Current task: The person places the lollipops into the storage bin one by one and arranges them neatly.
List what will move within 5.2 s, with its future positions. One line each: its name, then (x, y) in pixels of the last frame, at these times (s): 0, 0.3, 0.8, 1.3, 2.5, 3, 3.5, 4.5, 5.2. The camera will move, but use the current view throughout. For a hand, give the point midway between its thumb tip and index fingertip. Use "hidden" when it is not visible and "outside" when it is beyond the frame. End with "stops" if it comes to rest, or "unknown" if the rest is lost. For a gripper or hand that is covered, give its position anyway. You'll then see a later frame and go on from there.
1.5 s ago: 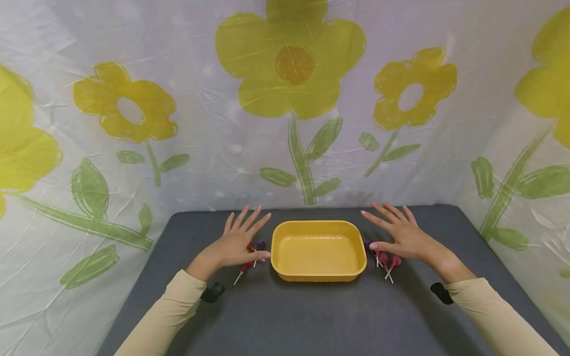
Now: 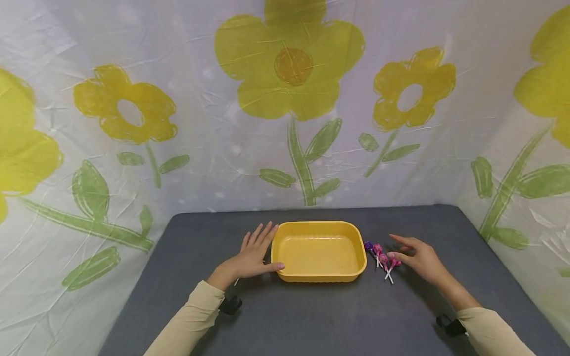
pink lollipop with white stick: (395, 262) (395, 262) (394, 262) (393, 262) (390, 239) (378, 228) (366, 224) (344, 220) (327, 219)
right hand: (384, 244) (384, 249) (385, 255) (386, 257) (381, 235) (369, 224) (356, 219) (335, 216) (319, 214)

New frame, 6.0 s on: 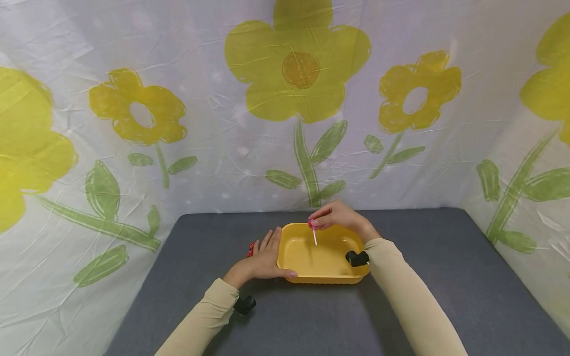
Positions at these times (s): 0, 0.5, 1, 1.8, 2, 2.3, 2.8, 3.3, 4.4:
pink lollipop with white stick: (313, 225) (305, 229) (302, 233) (296, 239) (295, 240) (293, 243) (293, 244) stops
right hand: (306, 221) (299, 226) (296, 230) (289, 236) (287, 238) (287, 240) (285, 243) stops

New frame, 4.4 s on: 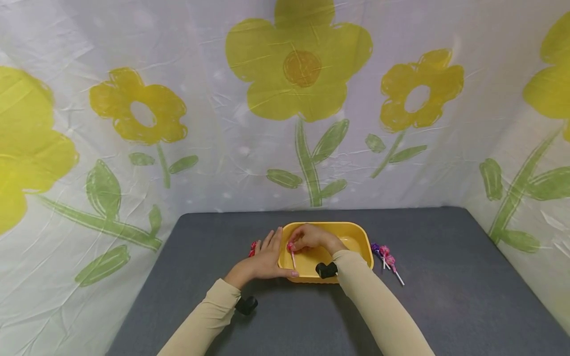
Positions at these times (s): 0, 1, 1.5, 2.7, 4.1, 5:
right hand: (285, 247) (284, 246) (286, 245) (301, 231) (349, 224) (369, 231)

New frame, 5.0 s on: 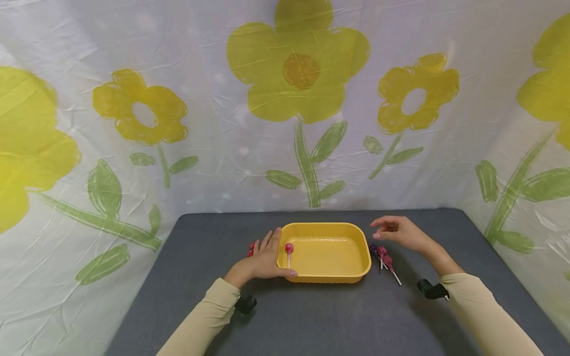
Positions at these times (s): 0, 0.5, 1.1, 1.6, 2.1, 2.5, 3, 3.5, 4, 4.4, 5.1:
pink lollipop with white stick: (382, 252) (382, 252) (382, 252) (382, 251) (383, 251) (382, 251) (383, 250) (384, 249) (387, 244) (384, 238) (376, 225)
right hand: (367, 231) (374, 237) (375, 245) (374, 247) (374, 248) (374, 248) (374, 248) (376, 246) (379, 241) (377, 235) (368, 222)

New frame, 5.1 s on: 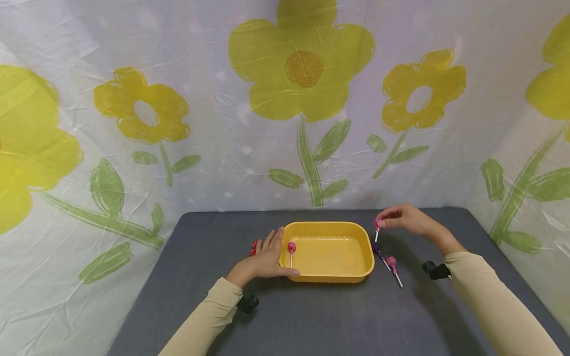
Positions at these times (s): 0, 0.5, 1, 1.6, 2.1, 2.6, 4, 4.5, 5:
pink lollipop with white stick: (379, 224) (368, 220) (355, 214) (335, 209) (316, 218) (305, 231) (302, 245) stops
right hand: (372, 222) (360, 217) (347, 212) (327, 208) (309, 215) (299, 228) (295, 243) stops

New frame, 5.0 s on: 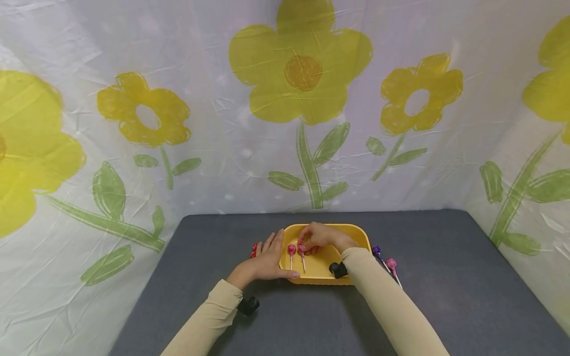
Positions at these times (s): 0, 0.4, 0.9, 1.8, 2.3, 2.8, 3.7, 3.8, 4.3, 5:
right hand: (295, 247) (294, 247) (293, 247) (294, 245) (300, 238) (311, 230) (330, 226) (334, 226) (349, 229) (372, 239)

